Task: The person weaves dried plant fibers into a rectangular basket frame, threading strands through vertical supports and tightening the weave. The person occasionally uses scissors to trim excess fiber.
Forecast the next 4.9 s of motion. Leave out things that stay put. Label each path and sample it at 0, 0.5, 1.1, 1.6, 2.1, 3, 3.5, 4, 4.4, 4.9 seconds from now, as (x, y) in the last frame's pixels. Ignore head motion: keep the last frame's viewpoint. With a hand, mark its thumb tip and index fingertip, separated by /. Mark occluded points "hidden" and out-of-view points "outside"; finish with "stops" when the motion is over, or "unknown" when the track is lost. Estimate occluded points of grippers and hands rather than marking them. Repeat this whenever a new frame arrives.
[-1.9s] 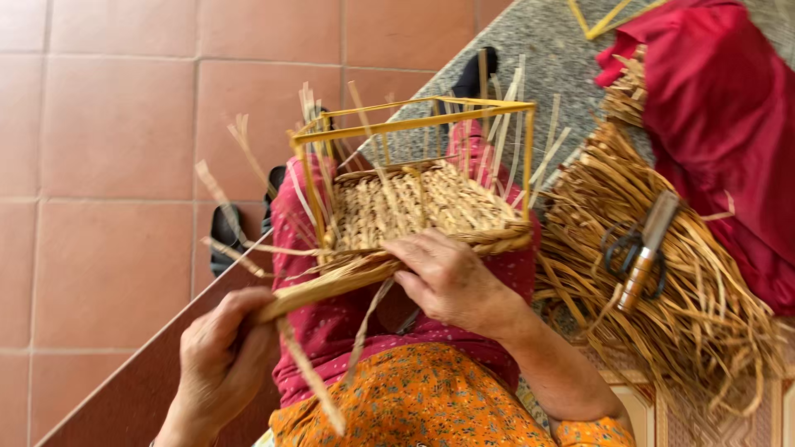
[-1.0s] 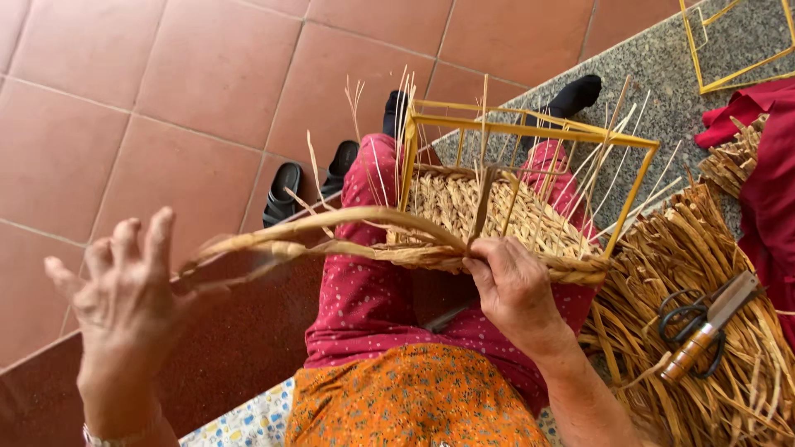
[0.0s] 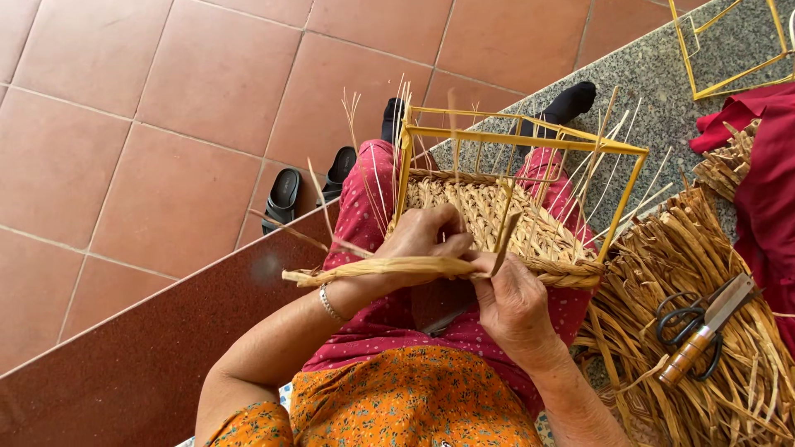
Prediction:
left hand: (465, 239)/(455, 237) (438, 311)/(433, 299) (430, 273)/(420, 230) (417, 277)/(410, 265) (378, 284)/(362, 287) (380, 288)/(397, 268) (420, 308)/(435, 287) (409, 261)/(417, 263) (440, 276)/(447, 268) (417, 279)/(404, 261)
right hand: (471, 274)/(475, 262) (458, 256)/(460, 247) (446, 283)/(446, 264) (446, 280)/(444, 268) (474, 249)/(477, 260) (451, 294)/(446, 259) (453, 268)/(453, 253) (452, 270)/(452, 253) (438, 269)/(446, 270) (441, 259)/(451, 266)

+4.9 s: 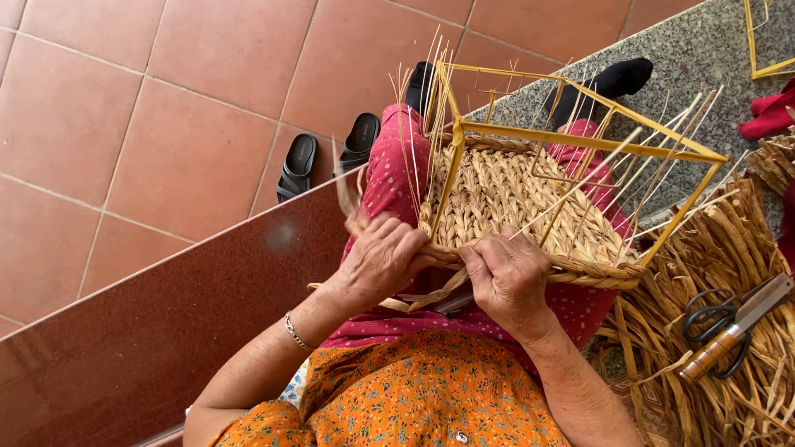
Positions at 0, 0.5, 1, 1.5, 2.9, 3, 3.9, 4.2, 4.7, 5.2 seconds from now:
woven basket with yellow wire frame: (547, 192) (547, 190) (539, 188) (536, 191) (538, 175) (540, 169) (553, 172) stops
left hand: (435, 265)/(422, 245) (432, 270)/(416, 242) (404, 263)/(408, 244) (434, 236)/(444, 223) (368, 172)/(385, 190) (371, 155)/(390, 179) (393, 256)/(410, 278) (380, 236)/(394, 240) (362, 227)/(381, 241) (359, 224)/(388, 246)
right hand: (462, 246)/(472, 254) (460, 240)/(493, 216) (446, 263)/(452, 238) (452, 236)/(458, 227) (674, 222)/(681, 201) (680, 201)/(696, 184) (483, 253)/(515, 218) (467, 273)/(477, 235) (462, 274)/(474, 240) (487, 224)/(485, 215)

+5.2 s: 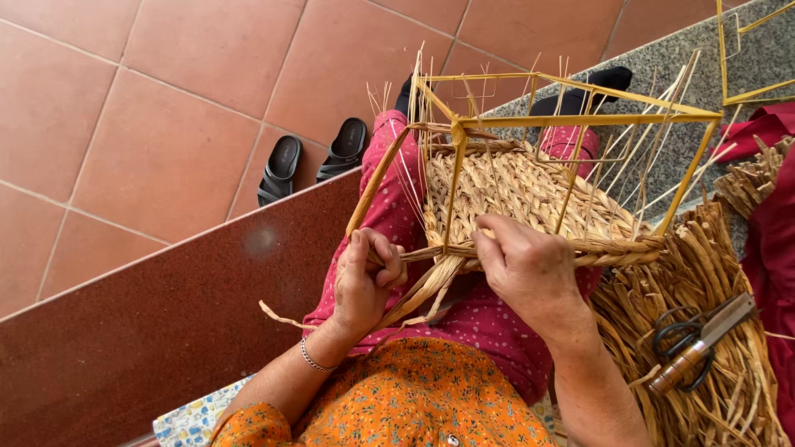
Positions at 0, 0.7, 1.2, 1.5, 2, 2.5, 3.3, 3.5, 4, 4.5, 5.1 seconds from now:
woven basket with yellow wire frame: (549, 186) (549, 184) (536, 196) (557, 199) (557, 199) (554, 186) (542, 180) (543, 182) (545, 186) (543, 185) (533, 139)
dried fiber strand: hidden hidden hidden (590, 313) (561, 355) (236, 262) (353, 250) (353, 245) (371, 238) (355, 239) (407, 202)
left hand: (355, 231)/(383, 254) (361, 252)/(376, 274) (324, 231)/(336, 237) (274, 216)/(301, 214) (435, 330)/(444, 301) (136, 205)/(153, 196) (437, 247)/(435, 237) (438, 257)/(441, 244) (445, 307)/(423, 290) (422, 230)/(420, 222) (378, 226)/(372, 201)
right hand: (481, 235)/(479, 225) (477, 224)/(476, 219) (637, 311)/(640, 308) (586, 329)/(596, 326) (548, 355)/(568, 357) (478, 255)/(479, 240) (470, 238)/(466, 212) (464, 239)/(461, 220) (469, 245)/(460, 220) (445, 258)/(453, 232) (559, 192)/(556, 167)

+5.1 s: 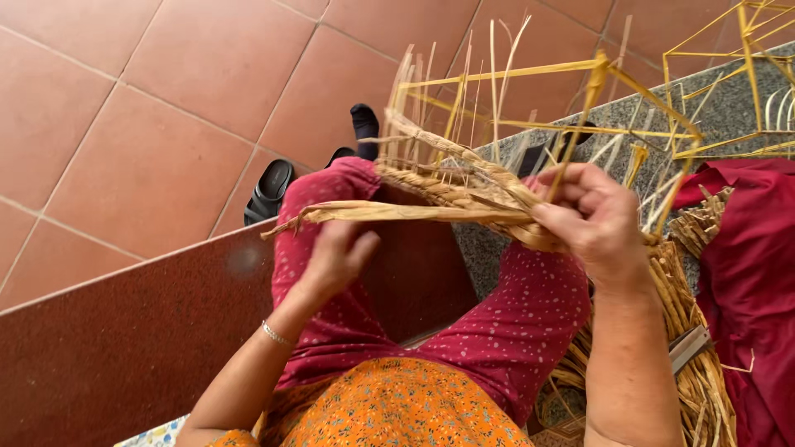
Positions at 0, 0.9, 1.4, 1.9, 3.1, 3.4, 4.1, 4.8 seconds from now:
woven basket with yellow wire frame: (522, 161) (439, 213) (433, 209) (434, 209) (435, 208) (429, 210) stops
left hand: (372, 237)/(369, 212) (352, 217)/(321, 181) (492, 304)/(526, 294) (512, 273)/(527, 251) (525, 309)/(548, 275) (497, 265)/(515, 244) (494, 312)/(499, 294) (488, 330)/(520, 327)
right hand: (546, 209)/(544, 186) (549, 274)/(548, 257) (544, 276)/(549, 256) (545, 279)/(552, 263) (532, 268)/(534, 265) (529, 269)/(536, 267) (534, 265)/(537, 259) (529, 255)/(527, 248)

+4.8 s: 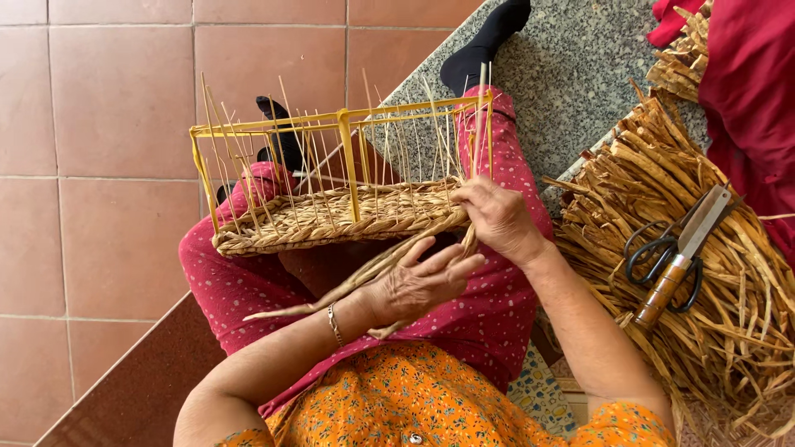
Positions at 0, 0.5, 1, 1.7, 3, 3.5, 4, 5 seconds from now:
left hand: (444, 293)/(471, 280) (405, 232)/(414, 201) (427, 216)/(445, 218) (393, 241)/(404, 233) (426, 227)/(423, 217) (443, 262)/(448, 246) (393, 234)/(400, 226) (373, 213)/(388, 194)
right hand: (462, 201)/(453, 195) (458, 225)/(451, 213) (462, 214)/(459, 205) (447, 214)/(454, 214) (445, 221)/(443, 210) (437, 214)/(436, 204) (434, 212)/(437, 215) (425, 227)/(425, 214)

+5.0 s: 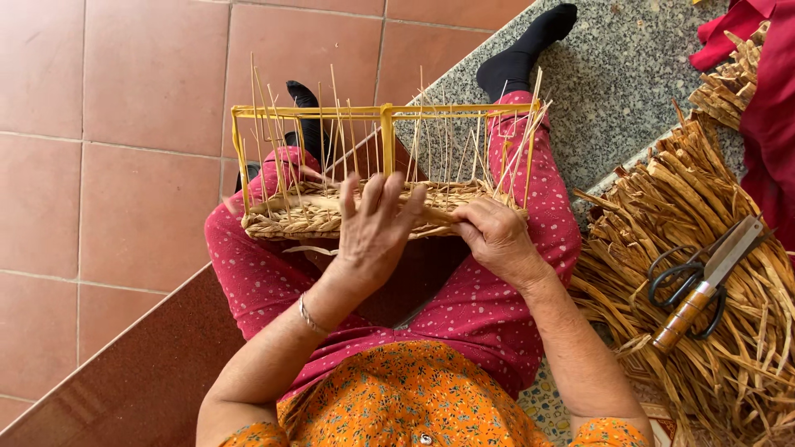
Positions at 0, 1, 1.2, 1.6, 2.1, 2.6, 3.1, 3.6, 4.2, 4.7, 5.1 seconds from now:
knife with wooden handle: (708, 286) (708, 286) (708, 286) (708, 286) (708, 286) (708, 286) (708, 286) (708, 286) (708, 286) (708, 286) (709, 247)
black-handled scissors: (691, 287) (691, 287) (691, 287) (691, 287) (691, 287) (691, 287) (691, 287) (691, 287) (691, 287) (691, 287) (686, 237)
dried fiber strand: hidden hidden hidden hidden hidden hidden hidden hidden (601, 204) (605, 243) (586, 264)
left hand: (401, 207)/(419, 189) (428, 248)/(437, 220) (396, 222)/(405, 220) (415, 272)/(404, 226) (418, 222)/(412, 197) (418, 212)/(423, 214) (392, 217)/(396, 214) (387, 216)/(380, 212) (389, 219)/(388, 209) (500, 253)/(501, 216) (503, 259)/(515, 255)
right hand: (452, 225)/(454, 213) (450, 224)/(452, 219) (447, 217)/(455, 221) (444, 204)/(456, 176) (441, 227)/(436, 215) (442, 214)/(441, 207) (436, 226)/(438, 221) (566, 180)/(563, 180) (601, 197)/(597, 204) (564, 215)/(560, 219) (658, 232)/(709, 245)

